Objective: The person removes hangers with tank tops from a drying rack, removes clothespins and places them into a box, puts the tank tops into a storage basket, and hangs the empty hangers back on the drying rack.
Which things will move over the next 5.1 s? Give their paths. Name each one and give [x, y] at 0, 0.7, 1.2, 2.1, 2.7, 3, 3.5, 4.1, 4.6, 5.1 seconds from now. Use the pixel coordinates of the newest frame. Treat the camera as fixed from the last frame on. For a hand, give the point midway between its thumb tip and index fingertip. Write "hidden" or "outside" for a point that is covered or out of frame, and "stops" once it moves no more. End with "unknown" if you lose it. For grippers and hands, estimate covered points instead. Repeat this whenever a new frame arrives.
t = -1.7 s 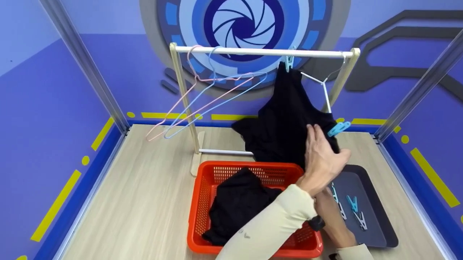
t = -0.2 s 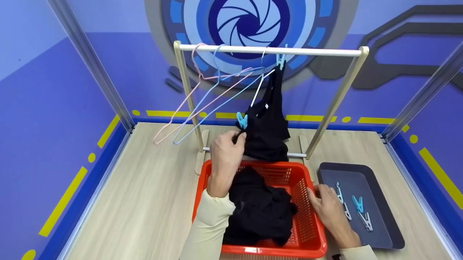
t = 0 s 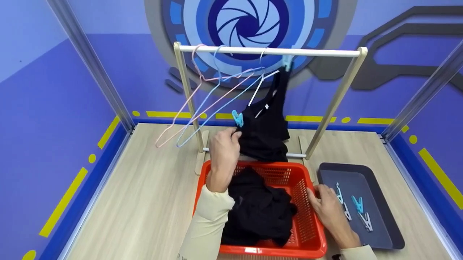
white wire hanger: [263, 77] [261, 73] [255, 65] [257, 109] [254, 147] [254, 158] [254, 166] [255, 167] stops
black tank top: [265, 130] [265, 122] [261, 117] [265, 138] [262, 157] [266, 161] [264, 163] stops
blue clothespin: [238, 118] [230, 105] [215, 99] [211, 133] [208, 161] [210, 170] [209, 175] stops
pale teal clothespin: [287, 61] [302, 61] [308, 50] [317, 104] [314, 151] [311, 164] [309, 174] [310, 174] [310, 174] [310, 178]
left hand: [242, 136] [234, 123] [220, 117] [214, 148] [210, 175] [210, 182] [209, 186] stops
right hand: [311, 193] [311, 193] [312, 192] [312, 192] [312, 192] [313, 191] [321, 196] [322, 175] [312, 172] [310, 177]

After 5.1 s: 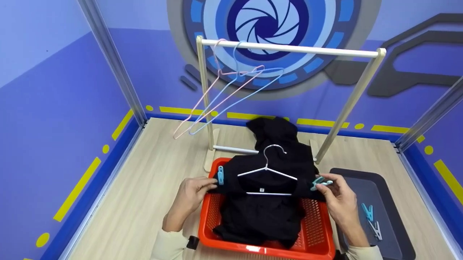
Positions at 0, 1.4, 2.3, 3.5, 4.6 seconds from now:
pale teal clothespin: [321, 183] [338, 183] [356, 171] [342, 176] [336, 179]
right hand: [321, 182] [341, 183] [357, 169] [344, 179] [344, 185]

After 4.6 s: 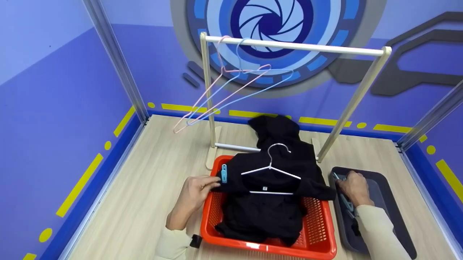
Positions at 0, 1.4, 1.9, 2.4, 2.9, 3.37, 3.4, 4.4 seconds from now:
right hand: [345, 183] [337, 166] [326, 163] [312, 167] [299, 171] [277, 179] [275, 180] [229, 174]

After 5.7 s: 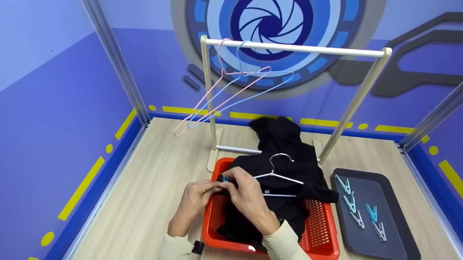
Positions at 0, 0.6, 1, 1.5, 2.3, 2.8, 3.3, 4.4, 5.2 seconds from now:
white wire hanger: [273, 175] [273, 175] [276, 176] [253, 178] [272, 174] stops
blue clothespin: [226, 179] [225, 178] [237, 176] [261, 180] [317, 172] [349, 169] [368, 170] [367, 189] [367, 193]
right hand: [225, 181] [227, 179] [239, 175] [262, 179] [320, 169] [347, 169] [366, 169] [369, 186] [370, 193]

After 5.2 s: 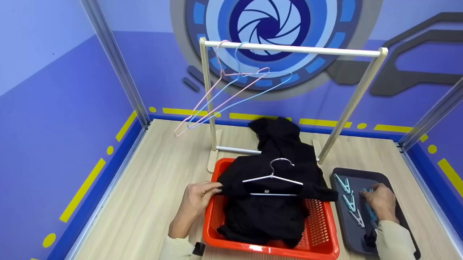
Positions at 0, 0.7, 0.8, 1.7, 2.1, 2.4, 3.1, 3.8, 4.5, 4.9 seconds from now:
white wire hanger: [273, 177] [273, 177] [273, 177] [273, 177] [273, 177] [273, 178] [271, 180] [274, 184] [307, 176] [319, 173]
right hand: [369, 192] [373, 191] [372, 188] [342, 166] [312, 176] [298, 188] [299, 190] [291, 190] [321, 183] [330, 182]

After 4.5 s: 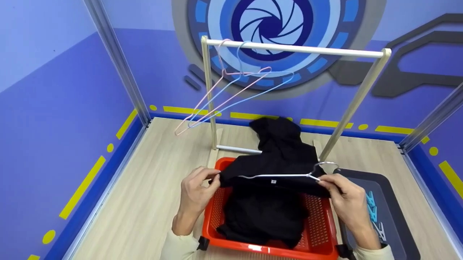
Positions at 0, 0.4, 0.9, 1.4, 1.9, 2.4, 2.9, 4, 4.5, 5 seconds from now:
white wire hanger: [307, 176] [319, 174] [303, 176] [277, 179] [263, 172] [242, 163] [217, 147] [226, 149] stops
black tank top: [277, 165] [279, 164] [280, 166] [278, 166] [277, 166] [279, 164] [277, 167] [274, 167] stops
left hand: [222, 175] [217, 174] [215, 170] [241, 187] [230, 183] [214, 179] [199, 179] [210, 185] stops
right hand: [322, 183] [330, 183] [318, 183] [295, 184] [316, 183] [339, 177] [334, 180] [287, 181] [276, 165] [285, 160]

